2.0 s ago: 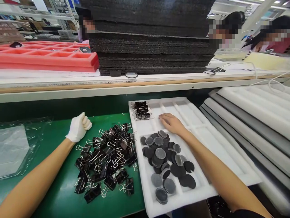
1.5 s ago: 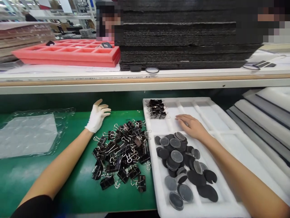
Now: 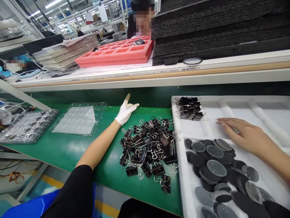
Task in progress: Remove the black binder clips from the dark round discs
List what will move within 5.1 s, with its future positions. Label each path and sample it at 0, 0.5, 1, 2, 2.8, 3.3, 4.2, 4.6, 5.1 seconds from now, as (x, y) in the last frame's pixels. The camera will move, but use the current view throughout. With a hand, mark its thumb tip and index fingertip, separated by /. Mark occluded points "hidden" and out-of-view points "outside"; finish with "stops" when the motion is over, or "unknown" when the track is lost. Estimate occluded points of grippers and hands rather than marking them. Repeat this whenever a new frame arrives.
left hand: (136, 107)/(129, 95) (138, 109)/(129, 94) (137, 107)/(132, 96) (137, 108)/(132, 96) (137, 109)/(132, 96) (137, 110)/(134, 98) (137, 106)/(131, 110) (138, 107)/(134, 99) (138, 107)/(133, 110)

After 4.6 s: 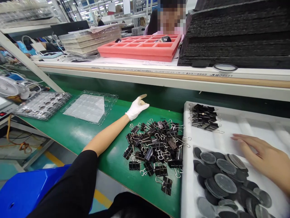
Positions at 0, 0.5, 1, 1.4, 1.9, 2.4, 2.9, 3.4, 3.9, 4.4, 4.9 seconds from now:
left hand: (150, 105)/(147, 96) (150, 105)/(144, 107) (150, 107)/(147, 103) (149, 106)/(148, 97) (147, 109)/(150, 98) (149, 106)/(150, 99) (149, 102)/(149, 97) (146, 99)/(146, 95) (149, 106)/(147, 95) (148, 104)/(150, 99) (149, 104)/(151, 101)

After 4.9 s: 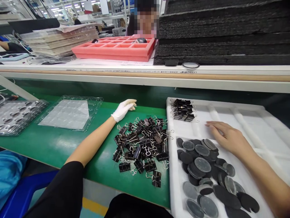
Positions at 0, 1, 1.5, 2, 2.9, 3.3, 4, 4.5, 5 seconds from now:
black binder clip: hidden (134, 115) (136, 117) (136, 115) (140, 114) (142, 113) (143, 111) (142, 107) (141, 108)
left hand: (134, 104)/(136, 101) (141, 119)/(135, 121) (139, 113)/(133, 116) (137, 107)/(137, 110) (139, 110)/(135, 111) (139, 111)/(136, 111) (140, 112)/(138, 111) (138, 110)/(136, 110) (138, 110)/(136, 109)

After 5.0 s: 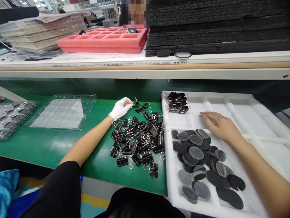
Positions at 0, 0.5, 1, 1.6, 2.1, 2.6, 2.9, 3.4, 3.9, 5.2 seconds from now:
black binder clip: (136, 104) (136, 102) (133, 104) (133, 107) (131, 110) (130, 112) (131, 111) (132, 110) (140, 112) hidden
black binder clip: (146, 105) (146, 105) (146, 105) (146, 105) (146, 105) (152, 104) (141, 116) (146, 115) (146, 115) hidden
left hand: (133, 105)/(131, 104) (132, 104)/(131, 104) (129, 104)/(127, 103) (130, 105)/(128, 105) (132, 106)/(129, 107) (132, 107)/(131, 109) (133, 106)/(132, 109) (131, 104)/(132, 99) (139, 115)/(145, 110) unknown
right hand: (205, 118)/(199, 118) (204, 118)/(199, 118) (204, 118)/(199, 118) (204, 118)/(199, 118) (181, 101)/(177, 100) (156, 99)/(155, 104) (148, 116)/(142, 116) (200, 109)/(195, 105) (213, 116)/(208, 111) (209, 117)/(202, 116)

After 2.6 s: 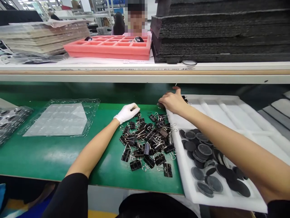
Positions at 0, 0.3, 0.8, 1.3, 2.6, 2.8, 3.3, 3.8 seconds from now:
black binder clip: (137, 114) (137, 114) (138, 112) (150, 113) hidden hidden hidden hidden
black binder clip: (161, 105) (153, 117) (154, 117) (154, 117) hidden hidden hidden hidden
left hand: (139, 109)/(138, 111) (140, 108)/(138, 111) (138, 106)/(138, 102) (150, 116)/(155, 111) unknown
right hand: (162, 101)/(161, 105) (159, 116)/(152, 117) (207, 109)/(202, 105) (214, 115)/(209, 110) (210, 116)/(203, 115) (209, 116)/(203, 116) (214, 115)/(206, 115) (196, 133)/(187, 126)

